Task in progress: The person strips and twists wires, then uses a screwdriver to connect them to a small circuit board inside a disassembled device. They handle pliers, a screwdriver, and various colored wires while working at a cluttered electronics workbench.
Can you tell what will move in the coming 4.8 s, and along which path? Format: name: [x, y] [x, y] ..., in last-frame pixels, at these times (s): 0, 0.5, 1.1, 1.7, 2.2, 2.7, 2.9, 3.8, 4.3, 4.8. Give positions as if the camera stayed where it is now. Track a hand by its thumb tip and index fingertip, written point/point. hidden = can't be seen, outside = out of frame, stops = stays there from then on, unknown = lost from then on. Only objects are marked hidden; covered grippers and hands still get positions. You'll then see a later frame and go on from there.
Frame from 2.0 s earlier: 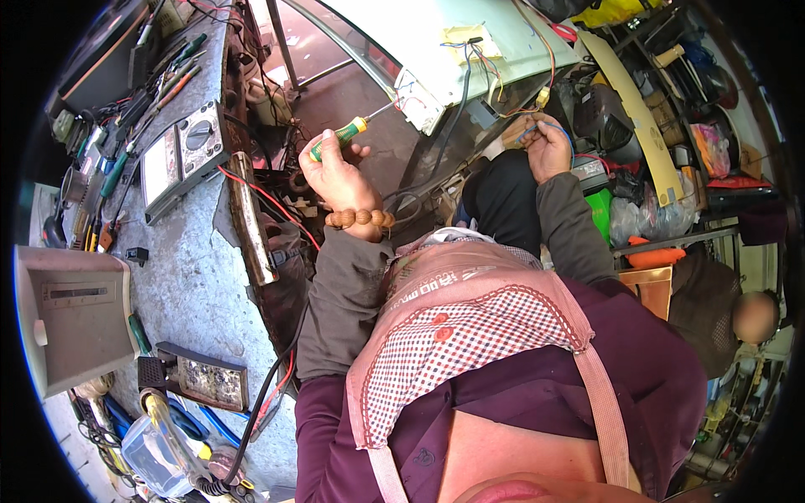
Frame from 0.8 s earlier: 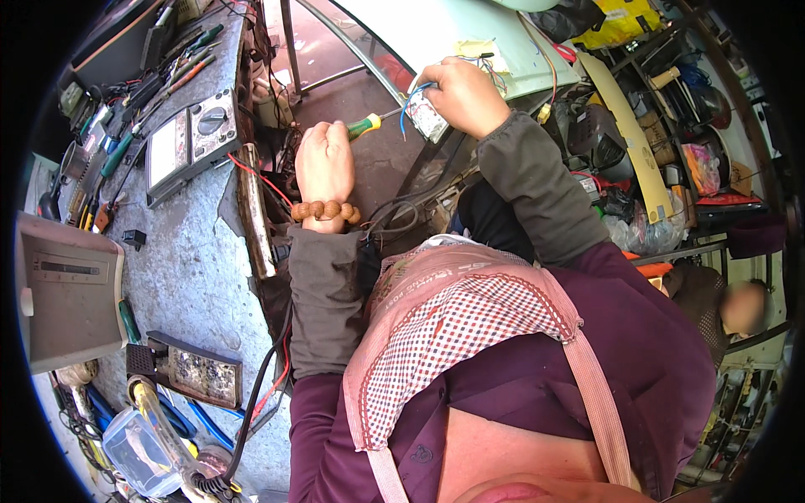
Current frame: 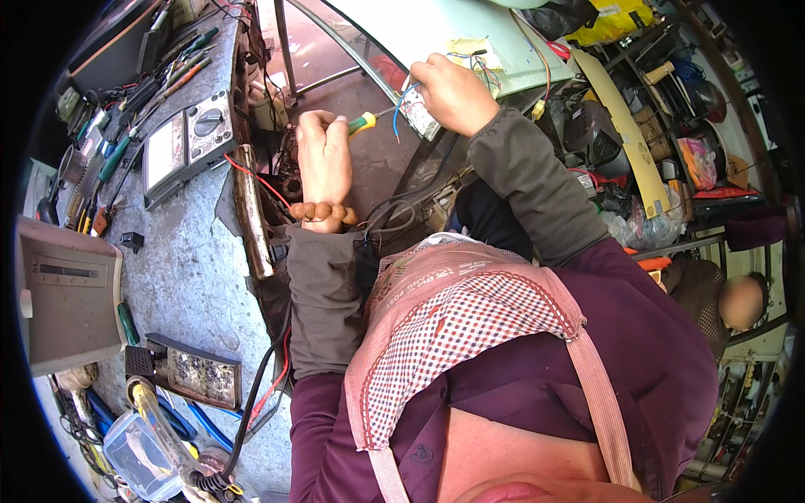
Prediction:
short blue wire: [404, 97] [403, 96] [405, 98] [402, 90] [440, 37] [440, 44] [441, 67] [411, 82] stops
left hand: [342, 118]/[325, 119] [340, 113]/[332, 121] [346, 117]/[342, 133] [343, 120]/[344, 132] [347, 126]/[344, 125] [340, 117]/[346, 126] [340, 121]/[338, 118] stops
right hand: [423, 85]/[416, 78] [424, 85]/[417, 78] [426, 86]/[422, 78] [411, 88]/[404, 77] [461, 38]/[439, 32] [451, 53]/[441, 36] [444, 65]/[434, 51] [434, 80]/[427, 72] [428, 83]/[422, 74] [428, 85]/[424, 77]

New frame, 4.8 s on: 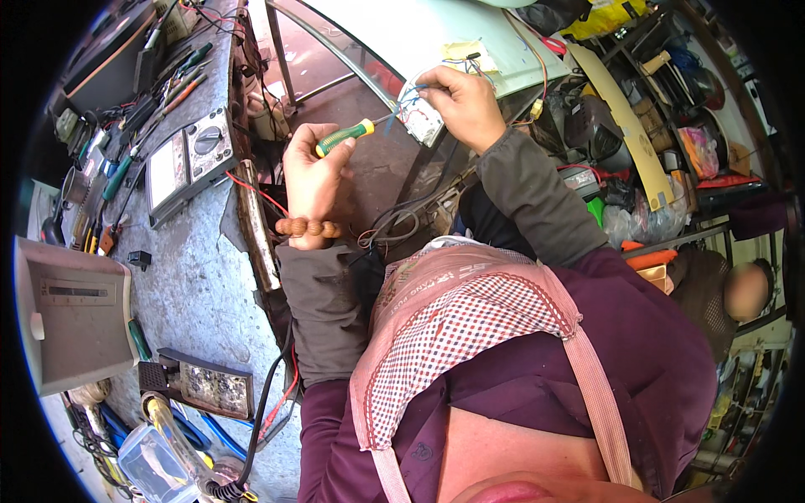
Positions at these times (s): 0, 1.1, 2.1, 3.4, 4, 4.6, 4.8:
green and yellow screwdriver: [356, 131] [365, 129] [375, 137] [373, 141] [386, 144] [193, 310] [203, 311]
short blue wire: [407, 93] [402, 93] [400, 96] [395, 96] [368, 96] [381, 87] [401, 94]
left hand: [350, 139]/[340, 130] [328, 124]/[339, 153] [351, 136]/[359, 145] [347, 136]/[361, 141] [359, 154]/[351, 136] [200, 314]/[185, 293] [240, 267]/[225, 241]
right hand: [424, 91]/[420, 84] [423, 88]/[417, 83] [424, 91]/[417, 84] [418, 91]/[413, 82] [400, 91]/[404, 90] [404, 90]/[400, 88] [421, 95]/[417, 87]

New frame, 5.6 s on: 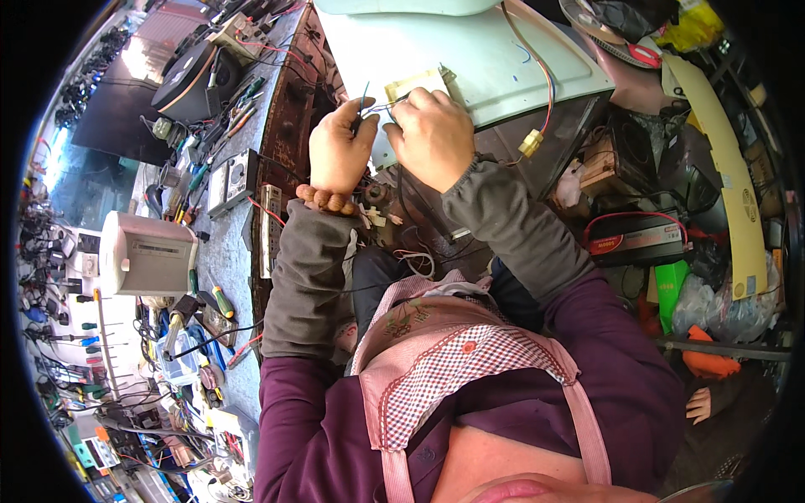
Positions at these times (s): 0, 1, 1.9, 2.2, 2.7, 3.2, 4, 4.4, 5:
short blue wire: [362, 103] [316, 111] [395, 117] [392, 120] [395, 123] [397, 119] [401, 112] [401, 113] [389, 112]
left hand: [377, 116]/[373, 109] [342, 119]/[350, 115] [417, 122]/[421, 128] [418, 124]/[423, 128] [419, 126]/[420, 122] [411, 128]/[408, 117] [415, 123]/[420, 119] [415, 123]/[419, 116] [404, 118]/[408, 120]
right hand: [392, 127]/[401, 115] [405, 119]/[405, 113] [494, 59]/[488, 55] [430, 109]/[428, 96] [427, 112]/[425, 107] [421, 121]/[416, 111] [425, 117]/[416, 111] [425, 115]/[417, 102] [522, 177]/[513, 163]

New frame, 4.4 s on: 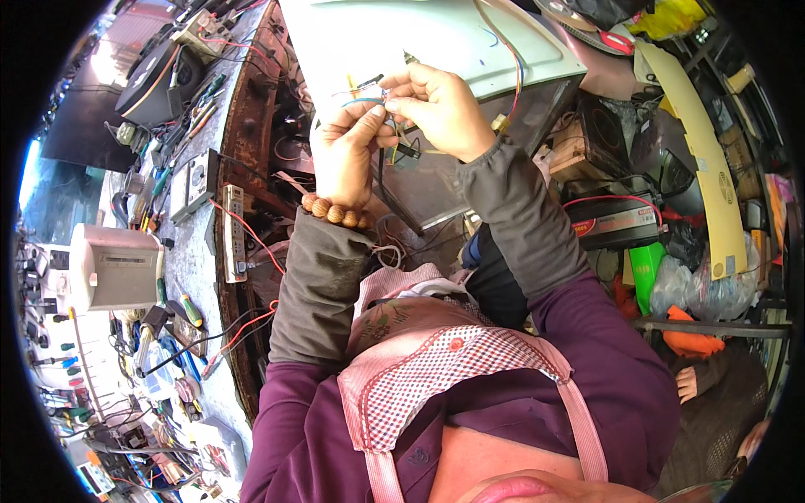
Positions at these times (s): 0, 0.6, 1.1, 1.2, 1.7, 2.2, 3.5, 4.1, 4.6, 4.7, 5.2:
left hand: [376, 109]/[381, 103] [365, 106]/[369, 108] [362, 108]/[368, 106] [362, 107]/[367, 106] [358, 110]/[364, 111] [370, 107]/[378, 108] stops
right hand: [387, 102]/[378, 88] [491, 163]/[481, 148] [513, 138]/[508, 122] [514, 133]/[508, 121] [535, 124]/[532, 116] [387, 97]/[386, 95] [389, 101]/[391, 114] [392, 112]/[381, 96] [387, 104]/[385, 94] [387, 112]/[381, 94] [390, 105]/[390, 116]

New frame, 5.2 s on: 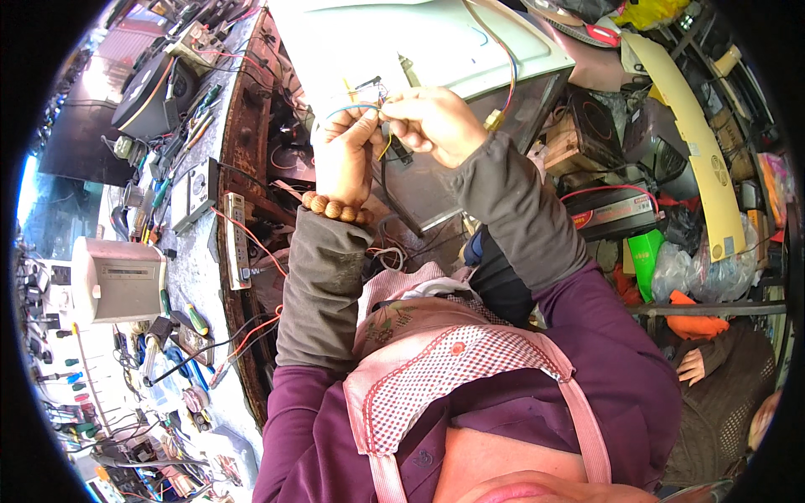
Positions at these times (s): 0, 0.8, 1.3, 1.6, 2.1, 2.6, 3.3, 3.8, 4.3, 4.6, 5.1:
short blue wire: [351, 107] [345, 108] [340, 109] [344, 108] [333, 113] stops
left hand: [370, 112]/[377, 109] [381, 108]/[388, 111] [375, 110]/[383, 113] [376, 110]/[376, 104] [389, 111]/[368, 92] [396, 109]/[369, 87] [365, 151]/[361, 131] [265, 371]/[251, 352] [189, 414]/[176, 407] [177, 374]/[159, 368] [189, 370]/[158, 357]
right hand: [389, 105]/[389, 116] [394, 107]/[391, 98] [385, 110]/[382, 110] [385, 106]/[381, 102] [387, 94]/[386, 94] [394, 95]/[392, 101] [399, 84]/[398, 86] [419, 68]/[417, 66] [463, 124]/[459, 115] [468, 171]/[464, 164] [445, 187]/[443, 182]

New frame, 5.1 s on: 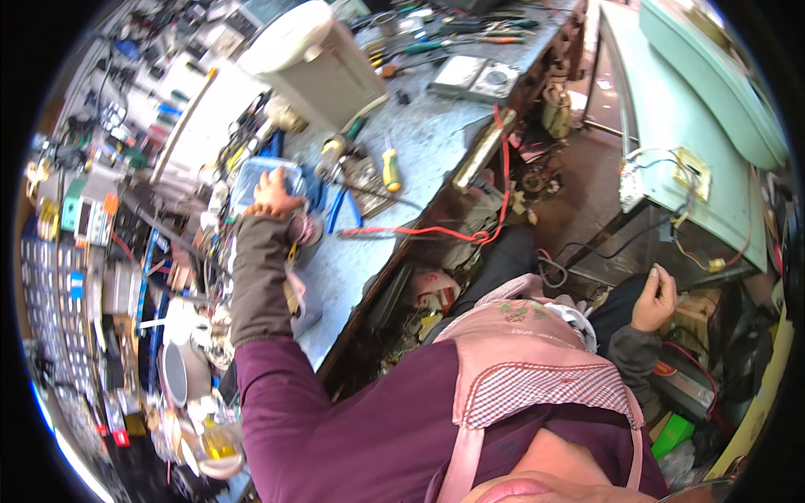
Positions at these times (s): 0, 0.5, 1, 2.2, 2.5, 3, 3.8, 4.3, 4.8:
clear plastic box with blue-trimmed lid: [267, 184] [212, 181] [209, 200] hidden hidden hidden hidden hidden hidden
left hand: [300, 200]/[278, 165] [218, 190]/[203, 189] [217, 223]/[199, 226] [240, 196]/[237, 190] [240, 220]/[234, 213] [250, 226]/[248, 219] [276, 228]/[273, 222] [285, 226]/[282, 220] [286, 226]/[285, 221]
right hand: [656, 270]/[656, 265] [653, 264]/[653, 260] [646, 258]/[647, 253] [667, 267]/[687, 256] [662, 266]/[683, 256] stops

